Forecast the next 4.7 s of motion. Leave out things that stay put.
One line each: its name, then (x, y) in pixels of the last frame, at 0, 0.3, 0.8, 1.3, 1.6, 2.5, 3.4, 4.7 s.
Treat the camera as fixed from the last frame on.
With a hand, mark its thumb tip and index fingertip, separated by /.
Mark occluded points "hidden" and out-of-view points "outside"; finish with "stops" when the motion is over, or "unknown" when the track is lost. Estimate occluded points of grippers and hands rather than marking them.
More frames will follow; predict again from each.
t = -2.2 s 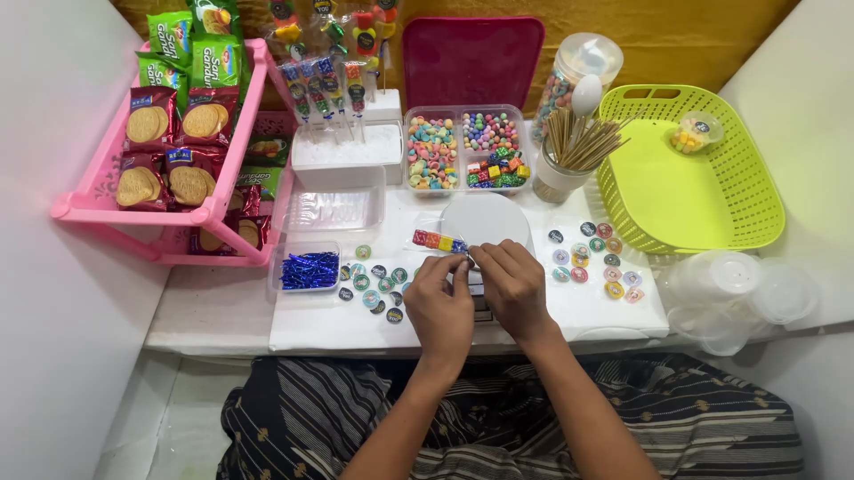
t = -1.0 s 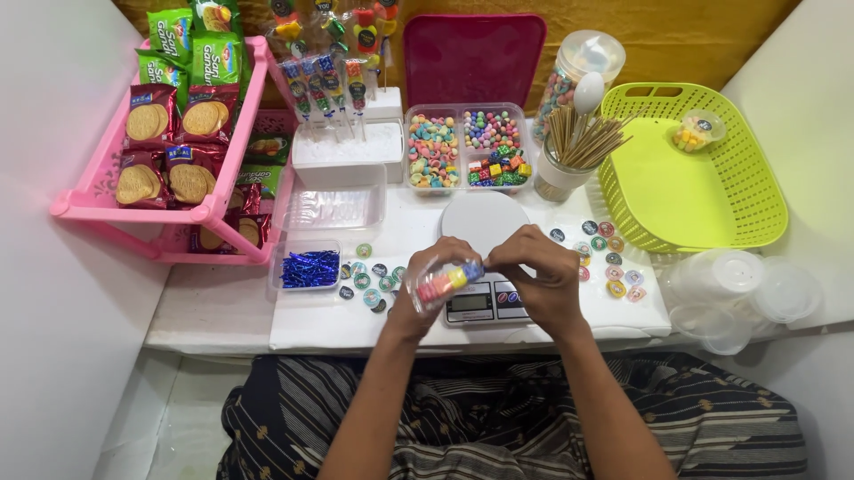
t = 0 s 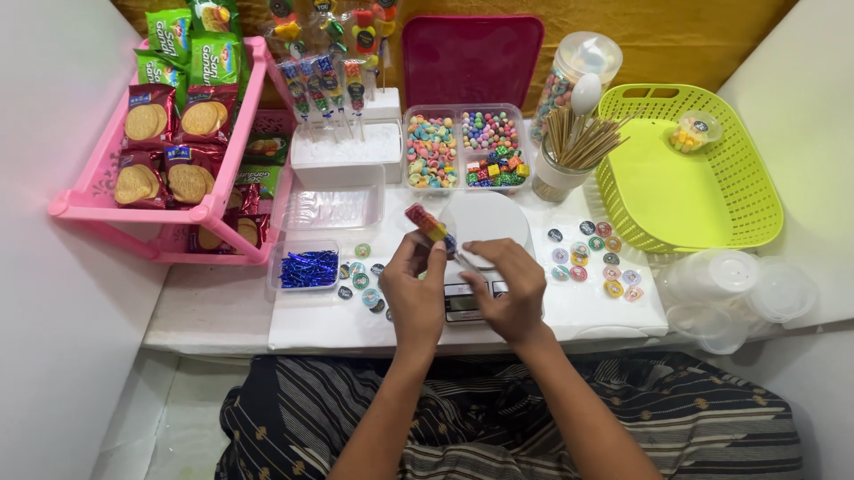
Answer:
wrapped skewer of colorful cubes: (435, 232) (476, 243) (465, 248) (481, 262) (469, 270) (468, 281) (482, 254) (480, 234)
left hand: (440, 247)/(445, 240) (466, 257)/(473, 239) (465, 249)/(470, 235) (471, 249)/(481, 236) (461, 248)/(474, 238) (458, 253)/(475, 258) (466, 259)/(471, 252) (364, 278)/(376, 270)
right hand: (455, 266)/(462, 248) (491, 244)/(491, 241) (483, 252)/(482, 234) (500, 241)/(494, 239) (486, 247)/(481, 245) (488, 252)/(483, 262) (489, 248)/(493, 263) (487, 248)/(487, 243)

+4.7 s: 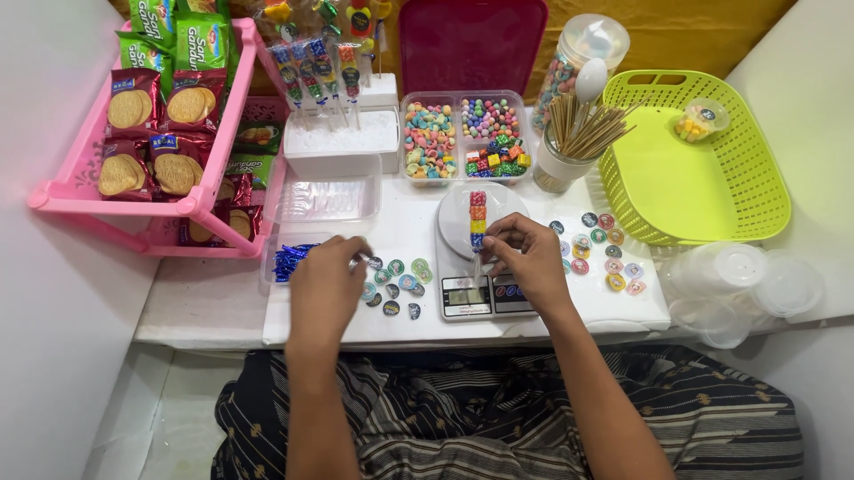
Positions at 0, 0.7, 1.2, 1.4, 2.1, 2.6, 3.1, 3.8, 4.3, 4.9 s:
wrapped skewer of colorful cubes: (478, 224) (475, 225) (473, 227) (471, 228) (468, 230) (468, 228) (466, 230) (465, 230) (453, 238) (453, 240)
round black sticker: (391, 308) (391, 308) (394, 309) (395, 307) hidden hidden hidden (445, 263) (446, 250) (449, 247)
left hand: (358, 269)/(371, 261) (384, 317)/(391, 300) (382, 307)/(382, 300) (382, 306)/(381, 299) (379, 306)/(380, 295) (385, 306)/(384, 299) (390, 293)/(388, 288) (437, 270)/(435, 264) (446, 256)/(439, 252) (449, 246)/(444, 243)
right hand: (484, 239)/(485, 233) (483, 240)/(486, 235) (483, 242)/(484, 237) (480, 242)/(483, 238) (478, 248)/(479, 244) (478, 251)/(480, 245) (476, 251)/(479, 246) (477, 252)/(478, 245) (463, 259)/(464, 253) (466, 255)/(465, 253)

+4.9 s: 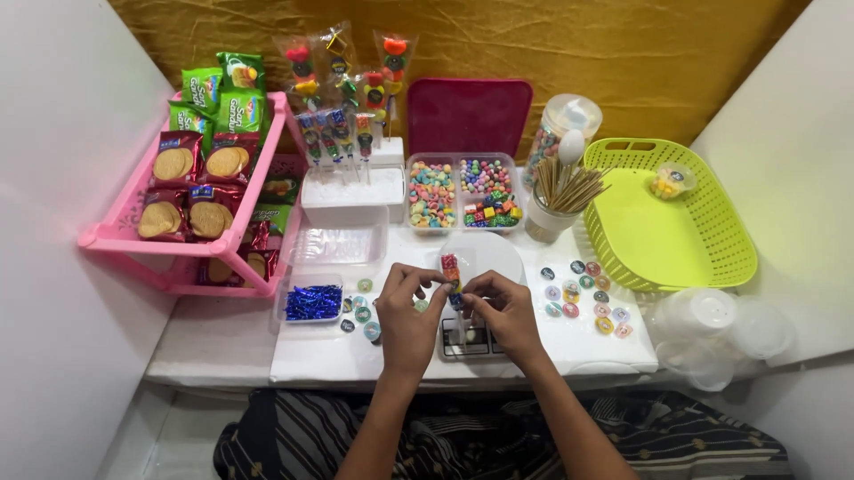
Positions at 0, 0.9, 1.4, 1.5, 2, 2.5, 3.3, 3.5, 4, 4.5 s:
wrapped skewer of colorful cubes: (452, 281) (452, 281) (455, 280) (455, 280) (456, 280) (454, 283) (457, 278) (464, 282) (470, 287) (474, 284)
round black sticker: (450, 285) (453, 282) (455, 281) (456, 281) hidden hidden hidden hidden (470, 289) hidden
left hand: (450, 286)/(445, 282) (450, 278)/(442, 273) (455, 279)/(449, 279) (456, 279)/(449, 279) (466, 284)/(460, 285) (459, 279)/(451, 278) (464, 284)/(462, 275) (470, 286)/(469, 276) stops
right hand: (464, 296)/(464, 294) (464, 295)/(463, 295) (464, 294)/(463, 294) (465, 294)/(463, 295) (465, 294)/(463, 294) (463, 296)/(462, 299) (468, 293)/(467, 295) (477, 285)/(470, 285) (476, 284)/(476, 286) (476, 283)/(477, 283)

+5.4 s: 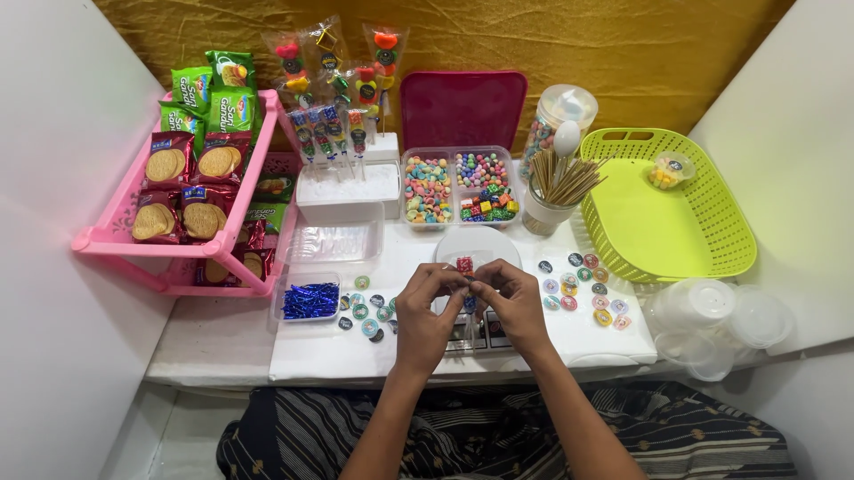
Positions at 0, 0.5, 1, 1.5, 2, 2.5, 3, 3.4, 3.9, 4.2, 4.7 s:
wrapped skewer of colorful cubes: (467, 284) (469, 284) (476, 275) (483, 268) (423, 144) (380, 126) (373, 124) (366, 124) (372, 123) stops
round black sticker: hidden (469, 285) (476, 275) (483, 267) (423, 144) (380, 127) (373, 124) (366, 124) (372, 123) stops
left hand: (468, 285)/(467, 283) (468, 290)/(468, 276) (476, 298)/(446, 244) (482, 319)/(475, 307) (425, 191)/(428, 184) (382, 168)/(380, 161) (375, 169)/(375, 162) (377, 166)/(374, 161) (376, 167)/(378, 161) stops
right hand: (470, 283)/(473, 283) (475, 278)/(475, 282) (483, 273)/(483, 273) (492, 264)/(490, 263) (513, 248)/(495, 249) (512, 250)/(494, 254) stops

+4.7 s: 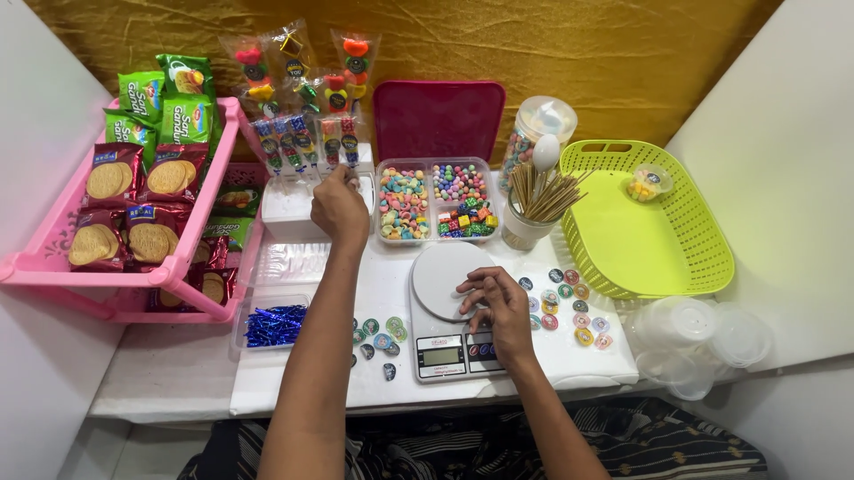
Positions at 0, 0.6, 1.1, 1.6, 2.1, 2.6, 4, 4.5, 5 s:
thin wooden skewer: hidden hidden hidden hidden hidden hidden (572, 181) (624, 215) (534, 269)
left hand: (351, 184)/(355, 181) (352, 186)/(352, 180) (353, 187)/(348, 180) (341, 193)/(337, 188) (462, 288)/(457, 264) (492, 325)/(475, 297) (485, 319)/(472, 290) stops
right hand: (488, 273)/(469, 276) (489, 272)/(470, 277) (490, 271)/(470, 278) (489, 271)/(469, 279) (488, 268)/(473, 271) (567, 225)/(568, 213) (595, 157)/(589, 156) (685, 218)/(691, 220) (570, 267)/(576, 268)

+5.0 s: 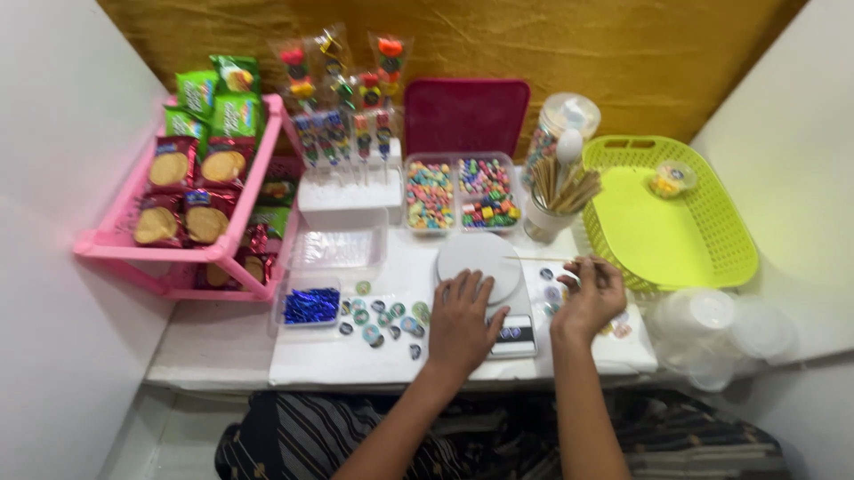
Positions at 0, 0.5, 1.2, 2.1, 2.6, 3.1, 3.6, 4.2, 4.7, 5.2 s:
thin wooden skewer: (554, 261) (544, 265) (551, 262) (550, 255) (537, 261) (536, 263) (533, 263) (521, 267) (516, 274) (506, 292)
orange cube bead: hidden hidden hidden (485, 232) (479, 254) (487, 259) (489, 257) (498, 268) (492, 277) hidden
left hand: (506, 308)/(490, 282) (481, 249)/(482, 240) (468, 200)/(474, 200) (481, 236)/(480, 244) (471, 260)/(470, 268) (479, 263)/(477, 274) (485, 270)/(490, 245) (497, 275)/(501, 259) (492, 284)/(494, 268) (506, 306)/(510, 290)
right hand: (589, 261)/(595, 261) (580, 265)/(585, 265) (585, 264)/(587, 262) (592, 261)/(594, 261) (579, 262)/(584, 264) (576, 261)/(579, 266) (573, 264)/(574, 267) (559, 262)/(562, 265) (566, 252)/(578, 247) (511, 298)/(510, 299)

